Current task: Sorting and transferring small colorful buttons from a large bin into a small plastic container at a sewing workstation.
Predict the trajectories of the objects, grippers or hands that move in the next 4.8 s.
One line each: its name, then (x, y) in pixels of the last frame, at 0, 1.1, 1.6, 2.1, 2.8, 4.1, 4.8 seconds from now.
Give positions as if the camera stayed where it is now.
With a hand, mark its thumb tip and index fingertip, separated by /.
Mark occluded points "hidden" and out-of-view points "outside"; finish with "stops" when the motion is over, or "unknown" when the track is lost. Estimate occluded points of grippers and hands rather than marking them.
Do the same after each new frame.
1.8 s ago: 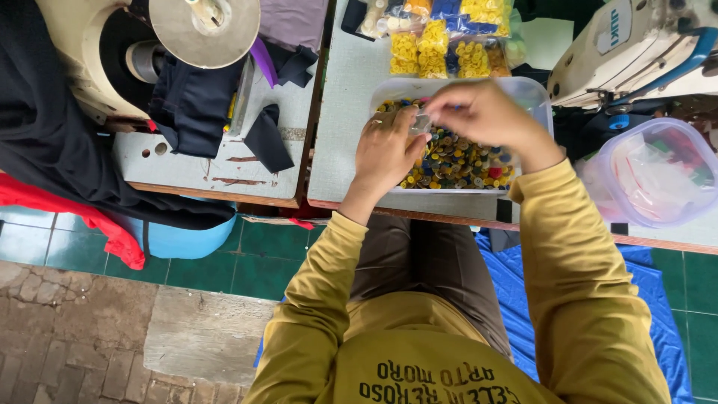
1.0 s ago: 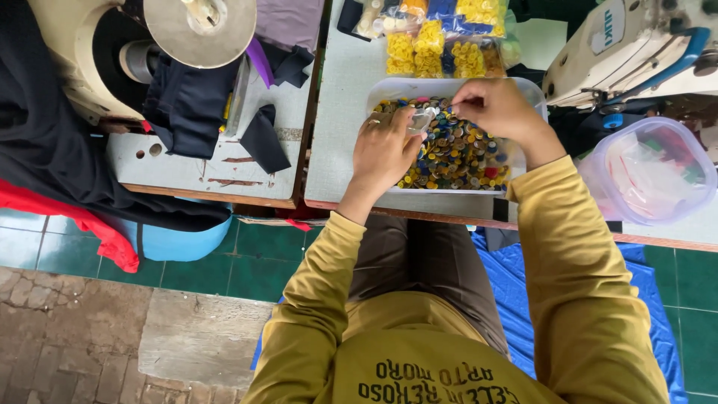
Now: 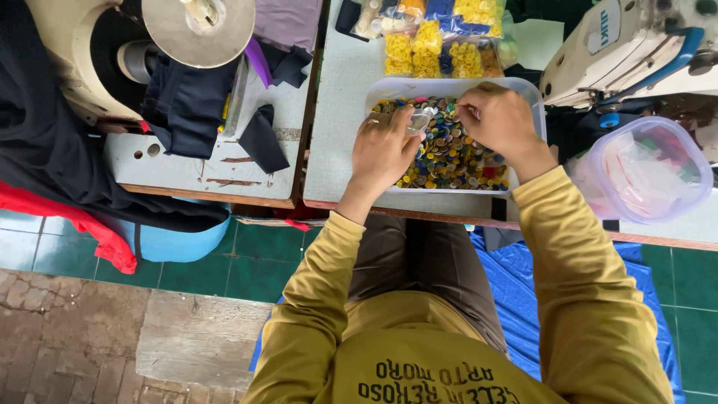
right hand: (460, 107)/(460, 105) (470, 134)/(465, 131) (481, 128)/(473, 126) (483, 125)/(473, 123) (483, 121)/(475, 119) (471, 139)/(468, 137) (465, 88)/(455, 96)

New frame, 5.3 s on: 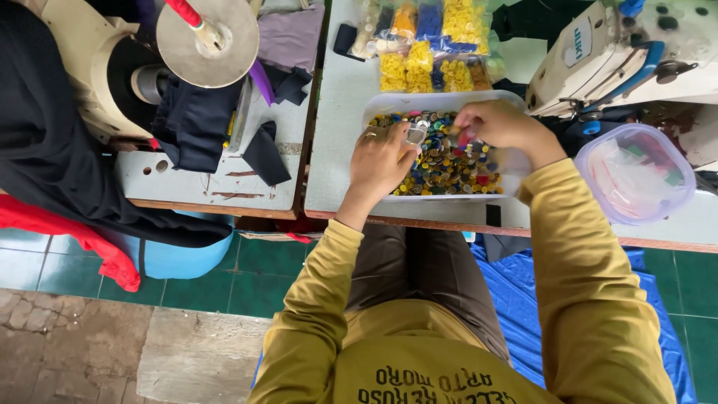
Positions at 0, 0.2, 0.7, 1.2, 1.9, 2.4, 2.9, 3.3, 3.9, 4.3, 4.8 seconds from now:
right hand: (468, 130)/(459, 126) (486, 107)/(477, 110) (462, 115)/(454, 114) (455, 141)/(449, 153) (444, 137)/(440, 137) (439, 135)/(437, 133) (435, 118)/(430, 117) (469, 129)/(463, 129) (462, 127)/(461, 124) (451, 134)/(448, 136) (452, 113)/(449, 112)

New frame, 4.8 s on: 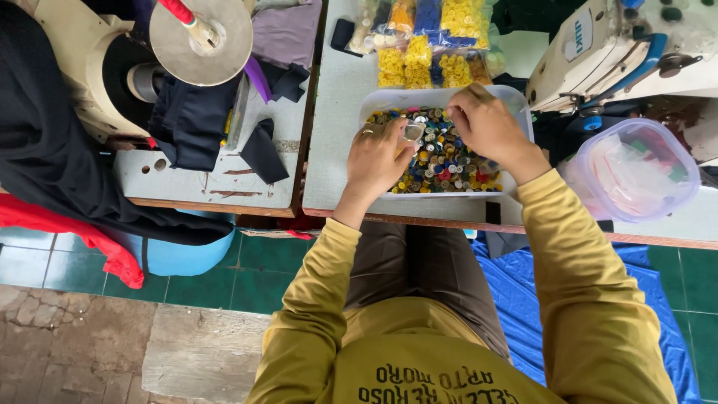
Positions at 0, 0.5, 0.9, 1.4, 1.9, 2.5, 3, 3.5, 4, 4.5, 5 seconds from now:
right hand: (452, 110)/(449, 109) (414, 133)/(413, 134) (405, 142)/(406, 135) (472, 145)/(467, 133) (460, 124)/(453, 114) (475, 114)/(467, 113) (454, 128)/(484, 123) (434, 140)/(428, 134) (452, 122)/(448, 122) (460, 117)/(475, 114) (467, 109)/(461, 108)

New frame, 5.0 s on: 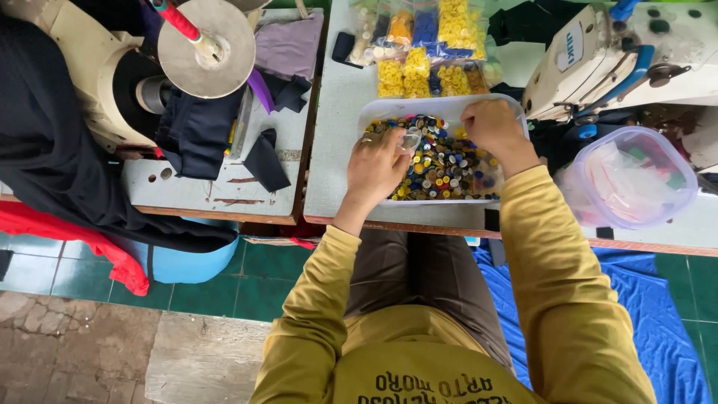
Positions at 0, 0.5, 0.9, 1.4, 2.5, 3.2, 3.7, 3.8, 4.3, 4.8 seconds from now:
empty clear zip bag: hidden hidden hidden hidden hidden (470, 114) (473, 110) (473, 110) (486, 103) (486, 103)
right hand: (467, 118)/(461, 117) (464, 128)/(457, 129) (467, 128)/(460, 127) (416, 130)/(405, 128) (490, 146)/(482, 141) (486, 92)/(476, 91) (498, 93)/(486, 88) (506, 96)/(491, 92) (498, 145)/(499, 144) (462, 150)/(450, 152)

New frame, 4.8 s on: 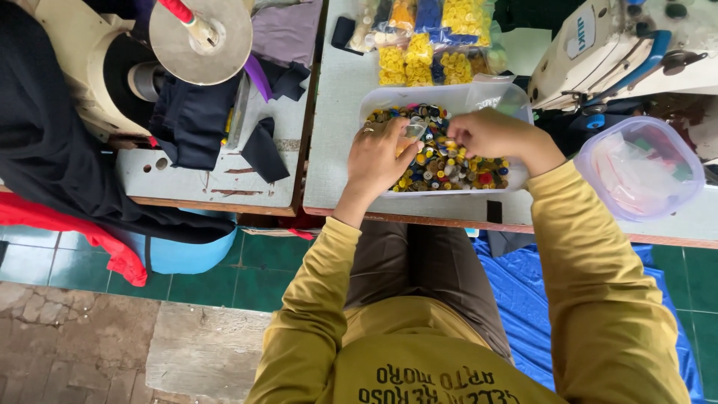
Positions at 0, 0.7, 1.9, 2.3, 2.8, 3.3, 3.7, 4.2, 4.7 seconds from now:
right hand: (465, 141)/(452, 143) (493, 144)/(494, 137) (457, 148)/(456, 145) (452, 130)/(450, 131) (440, 109)/(431, 109) (438, 125)/(436, 122) (428, 133)/(418, 136) (426, 138)/(422, 136) (430, 114)/(425, 111)

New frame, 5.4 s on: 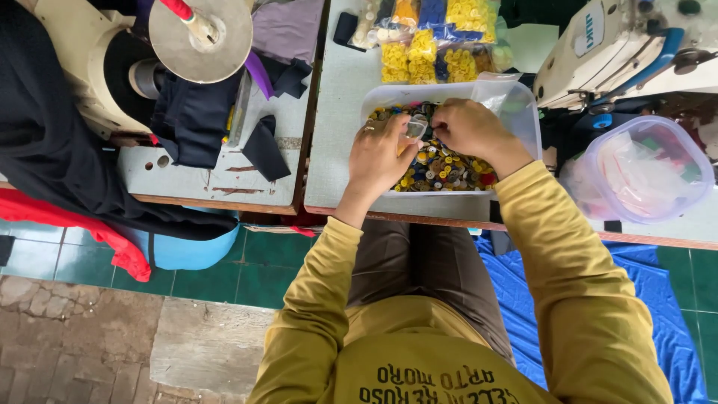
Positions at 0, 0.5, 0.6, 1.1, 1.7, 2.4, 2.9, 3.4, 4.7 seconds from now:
right hand: (436, 130)/(434, 130) (445, 129)/(440, 125) (447, 127)/(442, 125) (439, 129)/(437, 129) (426, 145)/(418, 150) (424, 146)/(423, 148) (420, 159)/(424, 157) (426, 121)/(420, 118) (453, 141)/(444, 141)

